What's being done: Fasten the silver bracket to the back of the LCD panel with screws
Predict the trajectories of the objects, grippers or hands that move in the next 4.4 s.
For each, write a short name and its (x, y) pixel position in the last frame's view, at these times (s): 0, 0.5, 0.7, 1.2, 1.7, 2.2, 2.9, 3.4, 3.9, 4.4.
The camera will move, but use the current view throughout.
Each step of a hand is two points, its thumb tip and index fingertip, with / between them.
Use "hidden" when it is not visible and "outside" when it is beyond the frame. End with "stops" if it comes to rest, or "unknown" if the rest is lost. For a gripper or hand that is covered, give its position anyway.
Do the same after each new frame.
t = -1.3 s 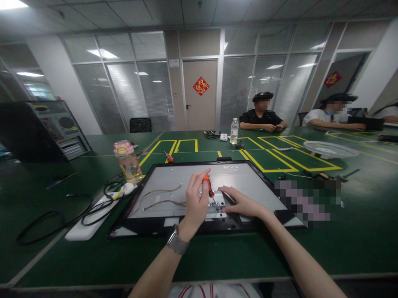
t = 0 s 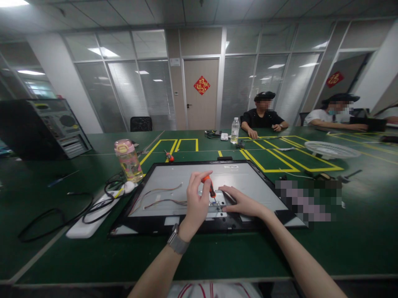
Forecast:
orange and black screwdriver: (211, 191) (213, 191) (214, 190) (182, 184) (189, 189) (190, 189) stops
left hand: (208, 179)/(213, 174) (208, 181)/(214, 173) (214, 184)/(216, 173) (180, 172)/(172, 166) (191, 179)/(184, 171) (192, 181)/(187, 172) (194, 182)/(190, 173) (194, 182)/(190, 173) (193, 183)/(193, 172) (187, 180)/(192, 176)

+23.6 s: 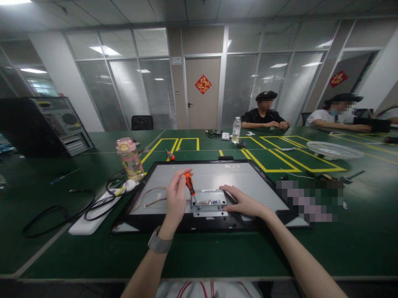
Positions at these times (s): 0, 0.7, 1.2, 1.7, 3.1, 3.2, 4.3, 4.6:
orange and black screwdriver: (192, 190) (192, 190) (191, 191) (192, 190) (200, 190) (204, 191) (218, 191) (218, 186)
left hand: (185, 175)/(192, 171) (189, 177)/(191, 170) (189, 178)/(192, 172) (185, 177)/(192, 171) (197, 182)/(192, 173) (201, 183)/(196, 174) (219, 184)/(224, 174) (218, 172)/(225, 170)

